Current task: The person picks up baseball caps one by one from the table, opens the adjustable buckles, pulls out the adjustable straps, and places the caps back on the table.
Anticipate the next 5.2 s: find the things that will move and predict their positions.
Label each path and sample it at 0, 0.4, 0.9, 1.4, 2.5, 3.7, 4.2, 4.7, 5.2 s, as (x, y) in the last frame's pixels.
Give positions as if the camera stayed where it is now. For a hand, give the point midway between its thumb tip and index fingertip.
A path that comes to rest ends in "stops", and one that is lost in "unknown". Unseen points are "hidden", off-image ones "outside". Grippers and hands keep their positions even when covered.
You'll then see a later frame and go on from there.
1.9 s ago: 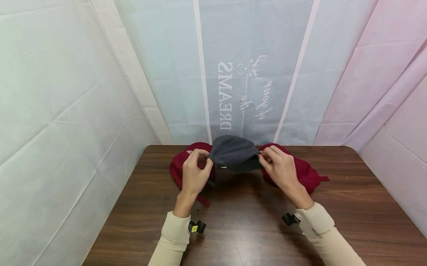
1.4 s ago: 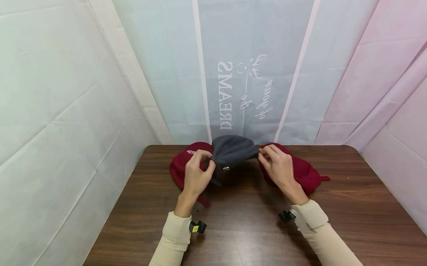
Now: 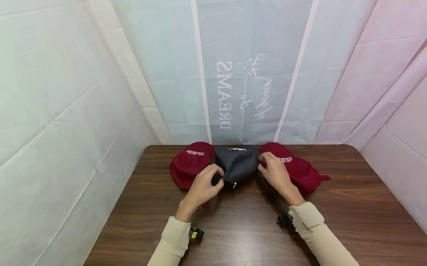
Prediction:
maroon Colorado baseball cap: (294, 168) (294, 168) (294, 168) (294, 168) (294, 168) (294, 168) (294, 168) (288, 170) (285, 170)
left hand: (225, 179) (227, 186) (229, 187) (229, 187) (250, 185) (272, 179) (278, 181) (283, 179) (283, 183)
right hand: (263, 163) (261, 168) (259, 169) (259, 169) (269, 176) (305, 177) (320, 180) (325, 182) (317, 184)

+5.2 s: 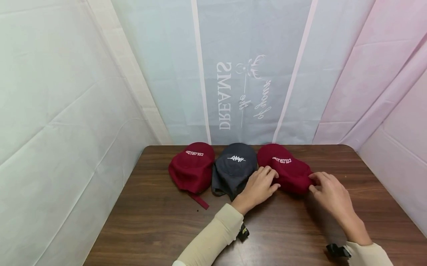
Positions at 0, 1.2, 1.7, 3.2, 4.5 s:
maroon Colorado baseball cap: (287, 168) (282, 168) (280, 167) (277, 162) (282, 157)
left hand: (282, 182) (276, 174) (275, 177) (273, 173) (275, 169)
right hand: (316, 184) (306, 179) (305, 170) (298, 157) (298, 165)

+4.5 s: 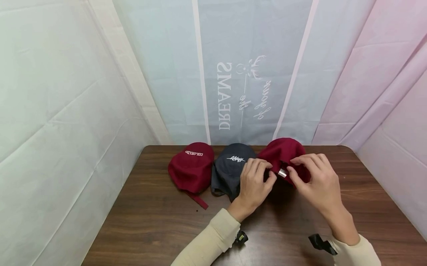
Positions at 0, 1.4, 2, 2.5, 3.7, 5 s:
maroon Colorado baseball cap: (282, 157) (276, 189) (271, 198) (269, 202) (268, 207) (269, 206)
left hand: (275, 169) (273, 162) (271, 168) (274, 171) (269, 173) (267, 176)
right hand: (297, 165) (296, 167) (287, 169) (281, 173) stops

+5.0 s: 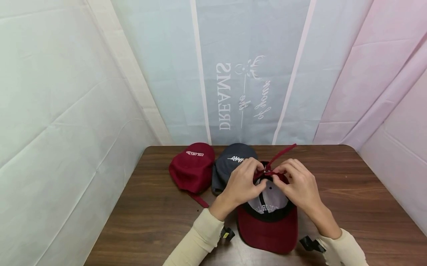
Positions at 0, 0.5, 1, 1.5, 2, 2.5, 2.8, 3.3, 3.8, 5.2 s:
left hand: (267, 175) (266, 173) (263, 174) (263, 175) (260, 175) (259, 175) (258, 175) (254, 173) (264, 172) (264, 171)

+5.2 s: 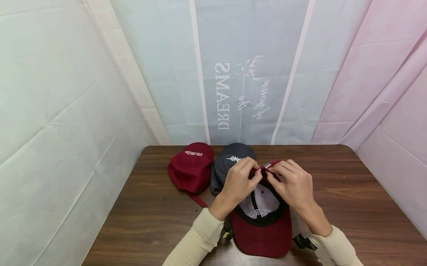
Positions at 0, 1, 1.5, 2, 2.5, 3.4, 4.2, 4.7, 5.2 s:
left hand: (262, 171) (257, 169) (256, 169) (256, 169) (251, 168) (253, 173) (252, 170) (253, 170) (256, 171)
right hand: (274, 173) (275, 173) (276, 174) (277, 174) (284, 175) (283, 170) (282, 169) (279, 169) (279, 172)

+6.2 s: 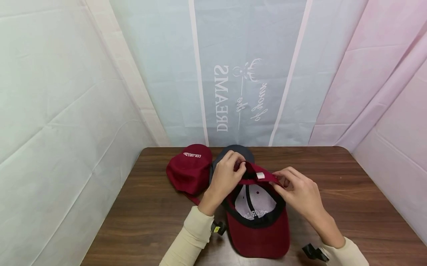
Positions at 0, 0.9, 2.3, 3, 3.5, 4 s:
maroon Colorado baseball cap: (257, 208) (254, 198) (262, 185) (265, 172) (269, 163) (270, 158)
left hand: (248, 163) (234, 156) (237, 157) (239, 157) (243, 158) (248, 159)
right hand: (278, 182) (280, 193) (292, 182) (299, 172) (303, 166) (305, 161)

